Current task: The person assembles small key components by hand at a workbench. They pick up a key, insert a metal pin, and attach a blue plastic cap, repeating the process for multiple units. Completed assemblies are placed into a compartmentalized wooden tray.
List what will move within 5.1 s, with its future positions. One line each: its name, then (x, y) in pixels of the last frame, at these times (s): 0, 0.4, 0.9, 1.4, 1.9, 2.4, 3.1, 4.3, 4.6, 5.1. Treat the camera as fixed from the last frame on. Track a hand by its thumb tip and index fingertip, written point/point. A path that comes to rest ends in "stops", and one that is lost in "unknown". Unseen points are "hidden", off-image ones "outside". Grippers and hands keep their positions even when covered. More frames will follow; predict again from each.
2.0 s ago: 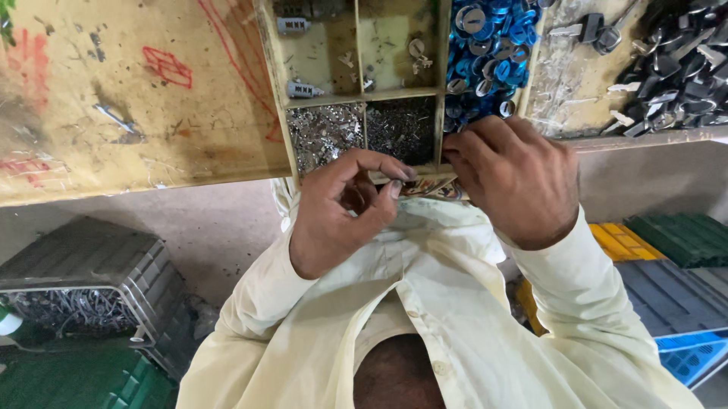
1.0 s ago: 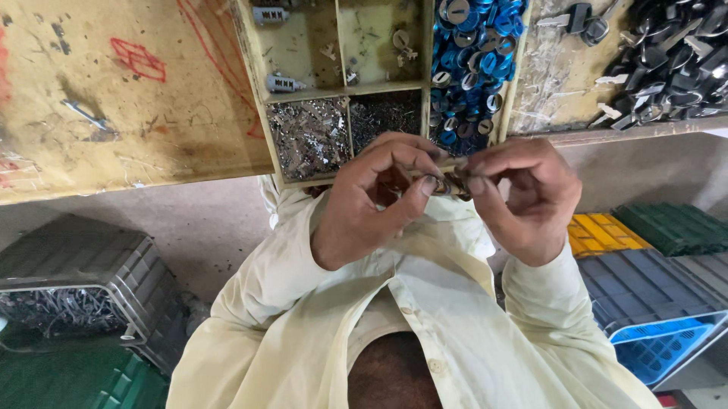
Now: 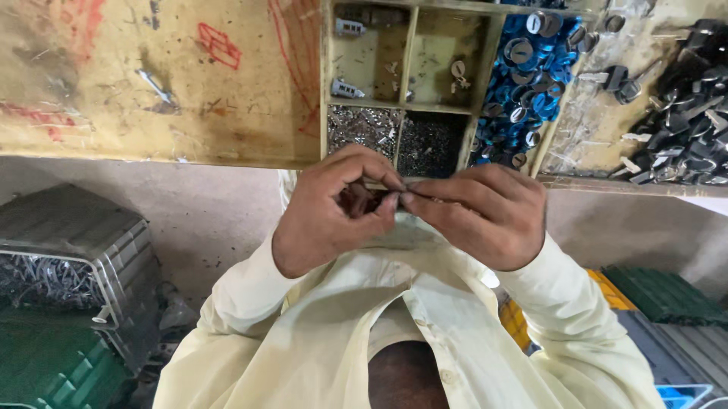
grey lock cylinder: (349, 26) (349, 26) (349, 26) (346, 46) (342, 67) (424, 196) (413, 193) (464, 200) (459, 203) (451, 210)
tiny metal lock piece: (402, 195) (331, 188) (323, 171) (321, 155) (339, 150) (410, 193) hidden hidden hidden hidden
left hand: (389, 208)/(387, 188) (331, 196)/(332, 183) (327, 182)/(329, 167) (315, 164)/(314, 150) (333, 162)/(327, 147) (400, 207)/(392, 191) (412, 203)/(393, 184) (460, 220)/(475, 174) (453, 215)/(471, 188) (442, 224)/(458, 192)
right hand: (426, 205)/(415, 197) (347, 208)/(335, 187) (339, 187)/(324, 175) (333, 42)/(337, 30) (354, 86)/(353, 58) (427, 196)/(443, 180) (431, 193)/(434, 193) (489, 204)/(505, 182) (480, 214)/(491, 194) (488, 213)/(486, 207)

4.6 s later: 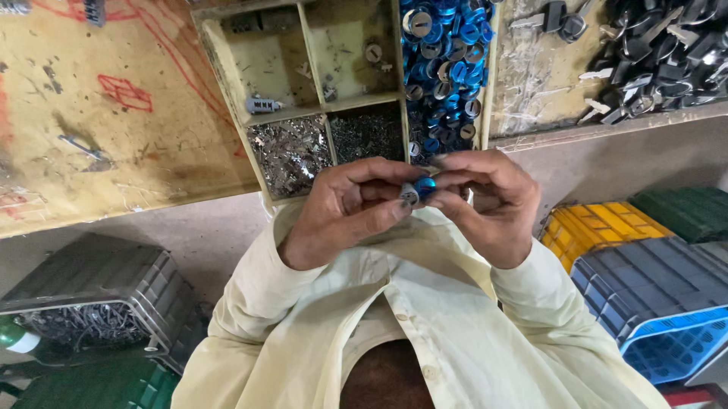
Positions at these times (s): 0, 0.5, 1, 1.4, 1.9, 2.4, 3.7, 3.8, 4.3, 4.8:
grey lock cylinder: (409, 194) (405, 202) (433, 225) (456, 243) (410, 196) (391, 205) (556, 34) stops
blue lock cap: (425, 186) (409, 196) (422, 254) (468, 247) (425, 197) (409, 205) (548, 56) stops
pair of black-headed keys on a ring: (563, 20) (563, 20) (563, 20) (587, 13) (475, 184) (463, 206) (549, 80) stops
tiny metal lock piece: hidden hidden hidden hidden hidden hidden hidden hidden (315, 188) (340, 178)
left hand: (398, 211)/(417, 177) (393, 220)/(402, 185) (405, 269)/(413, 245) (454, 258)/(466, 233) (416, 210)/(425, 183) (400, 228)/(409, 197) (304, 179)/(295, 170) (302, 185)/(292, 173) (311, 198)/(304, 184) (334, 191)/(329, 175)
right hand: (441, 198)/(447, 176) (439, 199)/(429, 197) (428, 253)/(421, 240) (580, 30)/outside (489, 192)/(494, 179) (480, 203)/(482, 188) (409, 148)/(399, 140) (367, 170)/(361, 155) (360, 168)/(359, 153) (366, 174)/(360, 160)

